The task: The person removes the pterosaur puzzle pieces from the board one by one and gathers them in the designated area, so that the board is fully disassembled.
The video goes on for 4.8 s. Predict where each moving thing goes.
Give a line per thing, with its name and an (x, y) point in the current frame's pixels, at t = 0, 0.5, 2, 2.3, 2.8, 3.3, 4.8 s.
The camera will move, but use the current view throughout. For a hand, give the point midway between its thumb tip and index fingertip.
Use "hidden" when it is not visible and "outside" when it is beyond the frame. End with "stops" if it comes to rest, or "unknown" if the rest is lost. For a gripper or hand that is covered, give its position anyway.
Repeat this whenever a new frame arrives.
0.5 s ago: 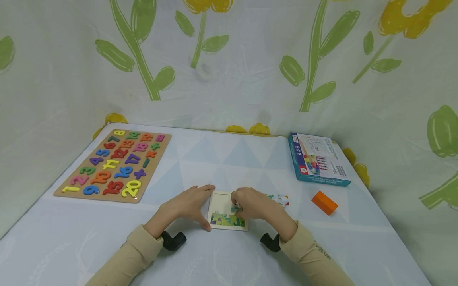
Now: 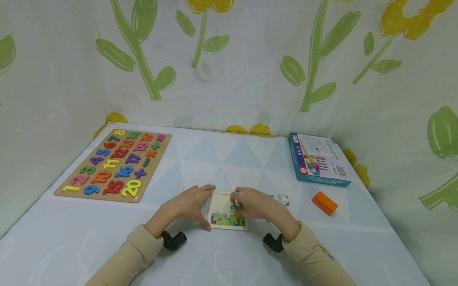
light blue jigsaw piece with orange and green details: (235, 207) (244, 204) (266, 206) (272, 207) (278, 207) (283, 211) (283, 217)
right hand: (233, 211) (241, 208) (263, 210) (267, 212) (273, 214) (278, 218) (269, 209)

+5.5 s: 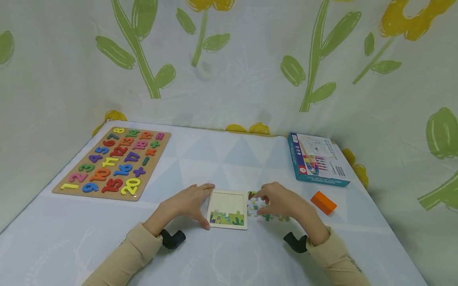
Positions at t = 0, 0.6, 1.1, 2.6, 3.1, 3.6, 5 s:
right hand: (254, 208) (244, 208) (237, 209) (212, 219) (214, 224) (213, 223) (217, 218)

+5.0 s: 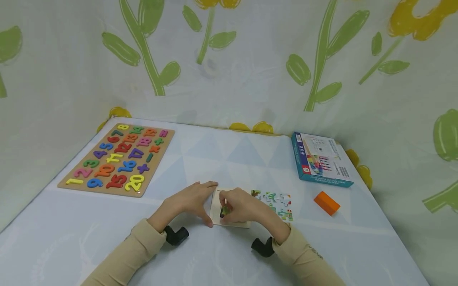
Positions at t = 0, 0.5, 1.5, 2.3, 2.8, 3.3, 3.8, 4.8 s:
green jigsaw corner piece with dark purple patch: (225, 211) (238, 211) (257, 217) (256, 220) (256, 225) stops
right hand: (221, 216) (233, 217) (253, 224) (251, 225) (240, 218) (230, 215) (232, 219) (227, 216)

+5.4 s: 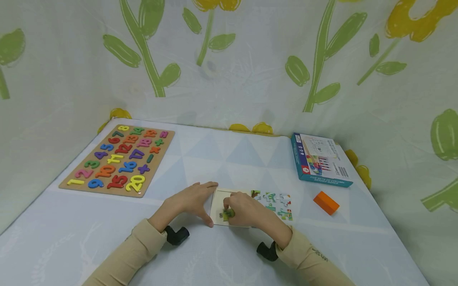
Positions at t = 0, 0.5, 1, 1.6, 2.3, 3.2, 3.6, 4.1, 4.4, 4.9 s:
green jigsaw edge piece with side tabs: (228, 214) (228, 212) (228, 212) (228, 212) (238, 210) (260, 211) (268, 211) (273, 213) (274, 217) (273, 221)
right hand: (227, 218) (228, 217) (227, 216) (225, 216) (234, 215) (256, 216) (264, 217) (269, 220) (270, 224) (269, 228)

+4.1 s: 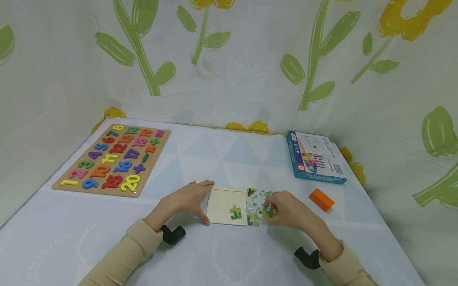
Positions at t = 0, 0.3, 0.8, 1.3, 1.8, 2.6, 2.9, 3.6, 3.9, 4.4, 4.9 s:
green jigsaw corner piece with dark leaves: (235, 213) (235, 213) (235, 213) (235, 213) (235, 213) (236, 212) (236, 212) (236, 210) (236, 212) (246, 211) (262, 209)
right hand: (265, 217) (266, 222) (265, 226) (265, 224) (253, 215) (234, 215) (232, 217) (236, 219) (235, 218) (246, 218) (259, 218)

